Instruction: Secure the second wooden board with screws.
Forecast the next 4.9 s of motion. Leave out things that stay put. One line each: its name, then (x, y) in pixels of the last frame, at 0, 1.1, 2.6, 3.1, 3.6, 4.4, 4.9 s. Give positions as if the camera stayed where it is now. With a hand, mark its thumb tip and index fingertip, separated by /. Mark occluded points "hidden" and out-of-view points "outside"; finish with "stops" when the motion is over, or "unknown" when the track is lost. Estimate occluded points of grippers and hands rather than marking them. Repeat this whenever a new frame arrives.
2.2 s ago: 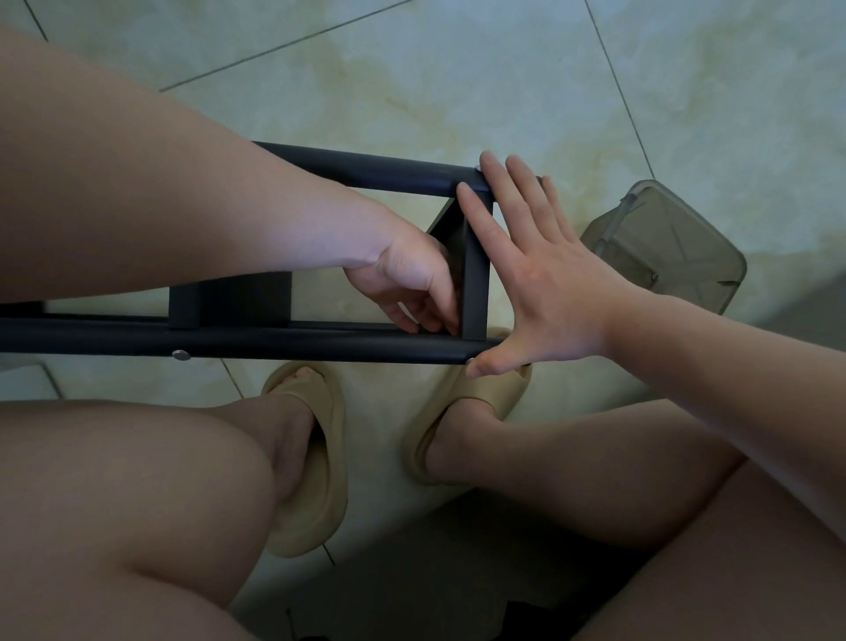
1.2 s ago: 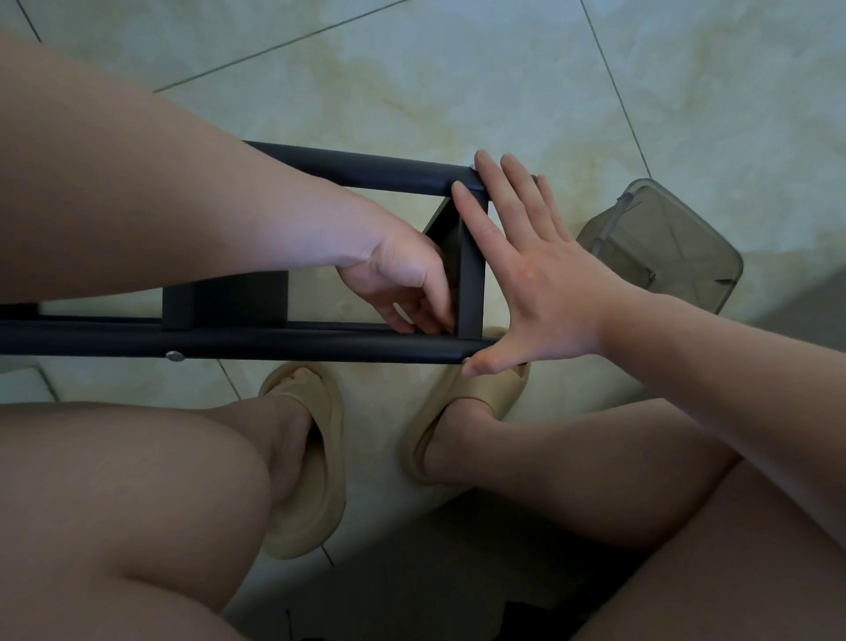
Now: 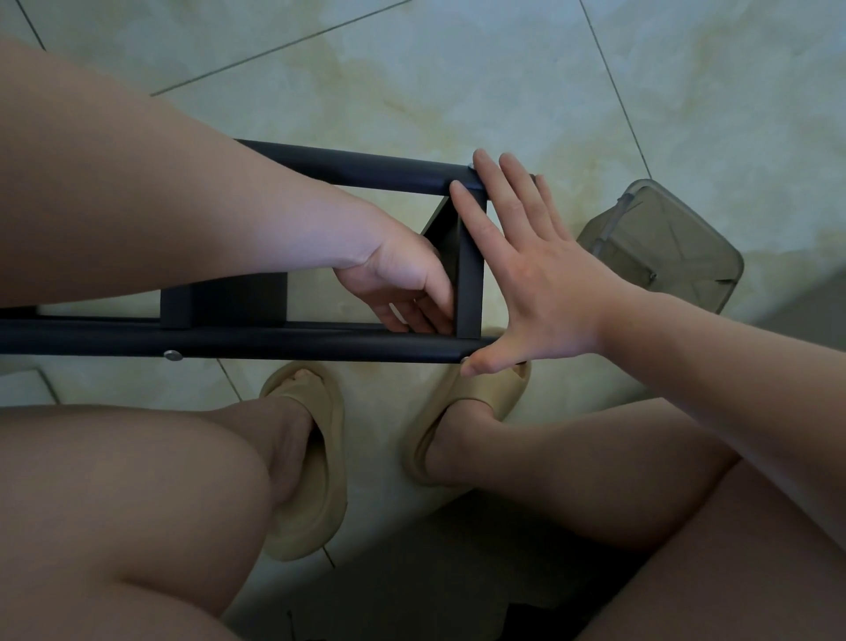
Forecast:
black tubular shelf rack: (222, 303) (220, 297) (218, 299) (219, 295) (218, 295) (209, 276) (150, 107)
left hand: (454, 326)/(463, 336) (449, 324)/(456, 326) (450, 326)/(460, 334) (444, 319)/(457, 328) (447, 321)/(457, 325) (428, 277)/(428, 288) (269, 210)/(259, 207)
right hand: (450, 366)/(457, 184) (447, 364)/(455, 181) (447, 364)/(454, 179) (446, 364)/(454, 180) (446, 364)/(453, 181) (445, 334)/(442, 144) (444, 193)/(427, 109)

